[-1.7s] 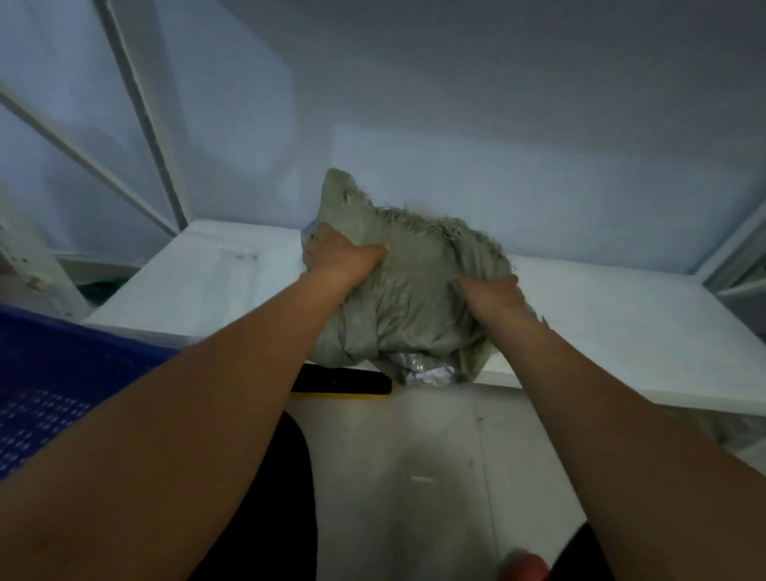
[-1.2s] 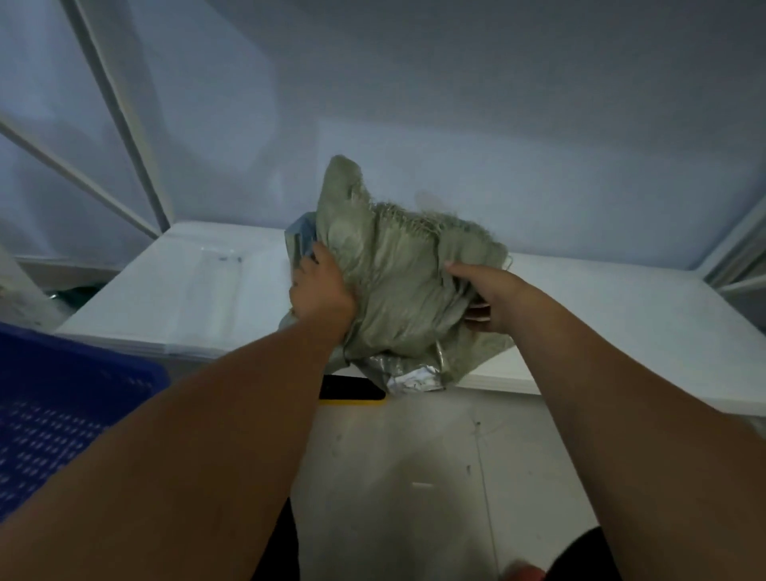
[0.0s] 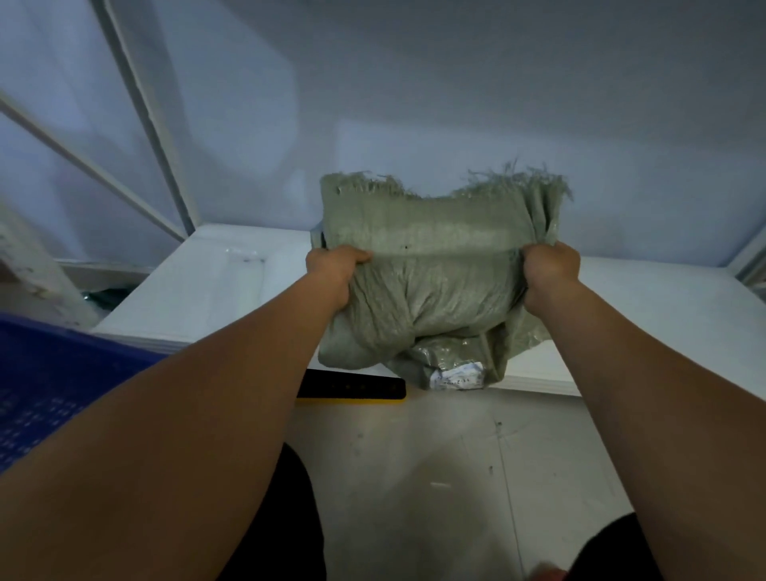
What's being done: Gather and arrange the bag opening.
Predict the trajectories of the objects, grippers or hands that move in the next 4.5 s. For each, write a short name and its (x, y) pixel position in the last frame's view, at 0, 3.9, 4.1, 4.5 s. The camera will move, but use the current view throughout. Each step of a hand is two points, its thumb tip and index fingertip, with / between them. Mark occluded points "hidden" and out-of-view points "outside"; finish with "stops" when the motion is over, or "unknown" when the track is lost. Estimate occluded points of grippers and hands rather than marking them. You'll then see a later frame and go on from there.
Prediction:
left hand: (377, 252)/(341, 254) (325, 236)/(322, 241) (327, 230)/(328, 230) (342, 207)/(351, 207)
right hand: (525, 255)/(525, 242) (504, 260)/(520, 260) (515, 260)/(530, 260) (466, 219)/(492, 220)

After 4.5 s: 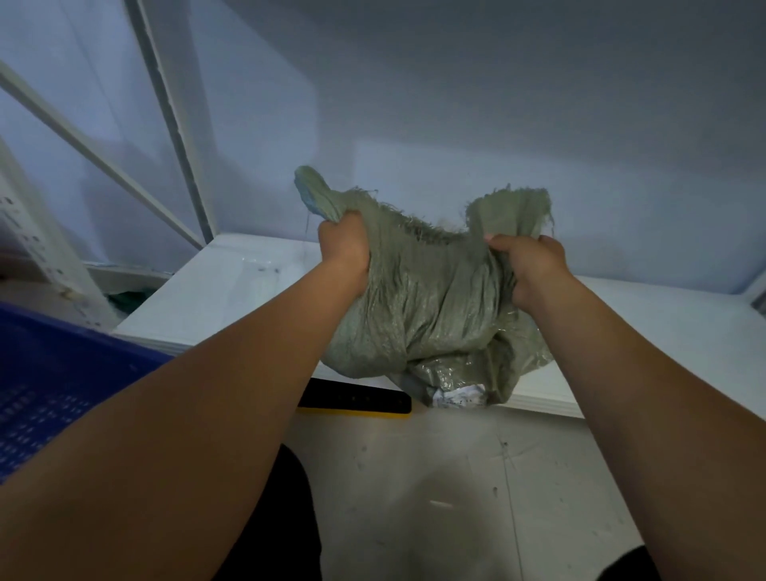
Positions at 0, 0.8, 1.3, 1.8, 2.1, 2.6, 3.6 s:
green woven sack: (431, 305) (431, 315) (430, 295) (439, 304) (438, 310) (438, 314) (433, 329)
left hand: (357, 222)/(366, 223) (374, 251)/(405, 235) (407, 205)/(436, 206) (451, 244)/(470, 257) (461, 278)/(471, 285) (476, 283)/(486, 291) (475, 329)/(462, 303)
right hand: (478, 238)/(503, 240) (452, 256)/(437, 203) (465, 215)/(459, 234) (432, 206)/(442, 212) (420, 230)/(446, 236) (421, 243)/(441, 240) (462, 245)/(468, 244)

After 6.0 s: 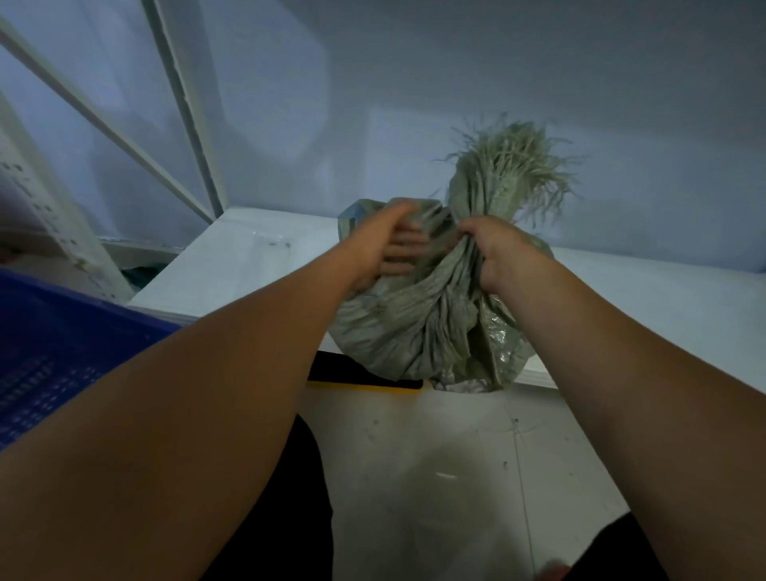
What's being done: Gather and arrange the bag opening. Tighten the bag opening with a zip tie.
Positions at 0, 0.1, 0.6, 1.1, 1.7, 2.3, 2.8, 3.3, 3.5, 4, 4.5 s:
green woven sack: (440, 294) (435, 290) (436, 291) (435, 291) (433, 290) (430, 291) (431, 292) (435, 291) (439, 291) (459, 294) (457, 292)
white zip tie: hidden hidden hidden hidden hidden hidden hidden hidden hidden (484, 197) (465, 219)
left hand: (417, 212)/(420, 234) (371, 227)/(373, 237) (286, 311)/(301, 328) (311, 318)/(287, 305) (297, 320)/(291, 315) (314, 321)/(310, 319) (308, 321)/(306, 321) (304, 263)/(306, 269) (326, 228)/(320, 240) (445, 184)/(441, 200) (436, 223)/(434, 236)
right hand: (454, 238)/(451, 237) (462, 237)/(458, 239) (452, 233)/(445, 236) (461, 231)/(456, 232) (452, 234)/(449, 238) (451, 234)/(446, 239) (450, 235)/(447, 240) (454, 228)/(451, 232) (459, 223)/(454, 229) (484, 226)/(477, 230) (487, 219)/(480, 225)

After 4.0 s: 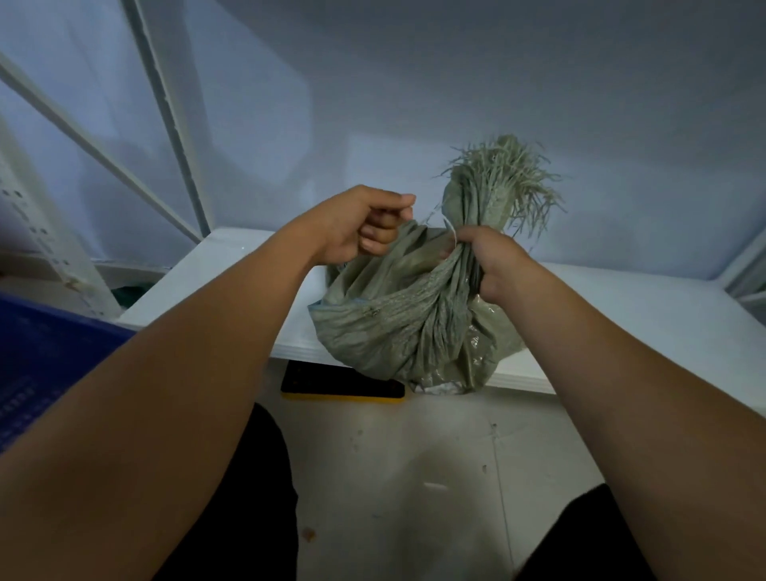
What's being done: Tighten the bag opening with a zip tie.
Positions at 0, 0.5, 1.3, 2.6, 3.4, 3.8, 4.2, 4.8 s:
white zip tie: (443, 217) (431, 236) (394, 241) (401, 229) (405, 229) (411, 230) (417, 236) (417, 242)
left hand: (409, 206)/(405, 219) (405, 239)/(405, 251) (377, 215)/(381, 224) (389, 245)/(388, 247) (410, 266)/(414, 268) (409, 262)/(411, 256) (419, 270)/(423, 265) (418, 262)/(418, 264)
right hand: (448, 241)/(442, 245) (450, 235)/(445, 240) (424, 245)/(421, 250) (426, 241)/(425, 243) (415, 237)/(424, 233) (425, 243)/(436, 252) (428, 244)/(440, 256) (424, 242)/(450, 259)

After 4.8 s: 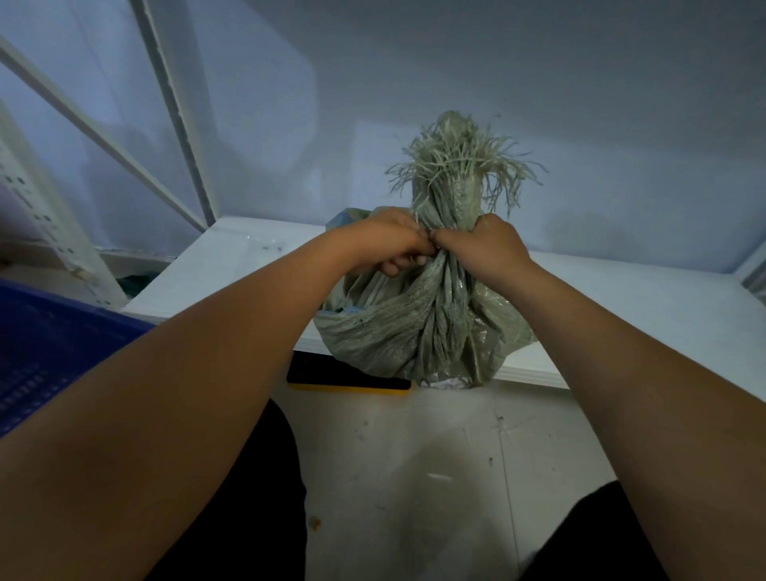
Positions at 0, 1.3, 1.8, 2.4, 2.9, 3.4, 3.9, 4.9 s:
green woven sack: (431, 291) (442, 301) (433, 295) stops
white zip tie: (427, 231) (459, 219) (406, 208) (425, 197) (443, 197) (449, 200) (447, 208) (439, 228)
left hand: (428, 252)/(428, 254) (477, 249)/(480, 241) (417, 232)/(417, 245) (429, 225)/(435, 200) (431, 227)/(442, 200) (430, 226)/(449, 206) (422, 232)/(449, 214) (429, 225)/(436, 227)
right hand: (434, 232)/(461, 249) (460, 221)/(459, 237) (452, 252)/(459, 254) (445, 213)/(443, 210) (451, 211)/(445, 207) (450, 211)/(442, 207) (450, 216)/(442, 211) (449, 224)/(442, 220)

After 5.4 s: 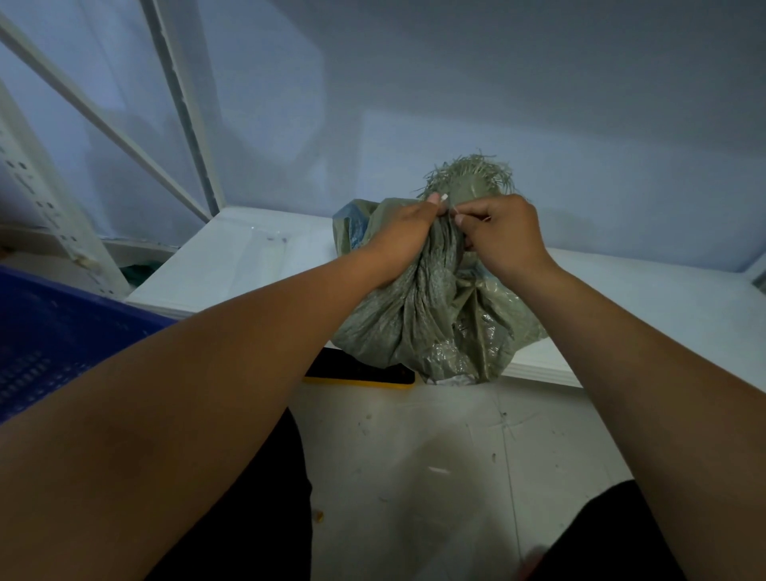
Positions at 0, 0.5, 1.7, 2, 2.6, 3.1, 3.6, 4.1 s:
left hand: (436, 199)/(449, 214) (444, 202)/(450, 213) (445, 204)/(451, 218) (450, 205)/(440, 202) (454, 205)/(434, 219) (444, 197)/(416, 201) (463, 195)/(428, 211) (458, 195)/(438, 211)
right hand: (458, 215)/(450, 207) (457, 216)/(447, 208) (455, 219)/(451, 210) (458, 221)/(449, 206) (455, 213)/(448, 205) (459, 221)/(457, 222) (457, 211)/(457, 211) (455, 204)/(457, 209)

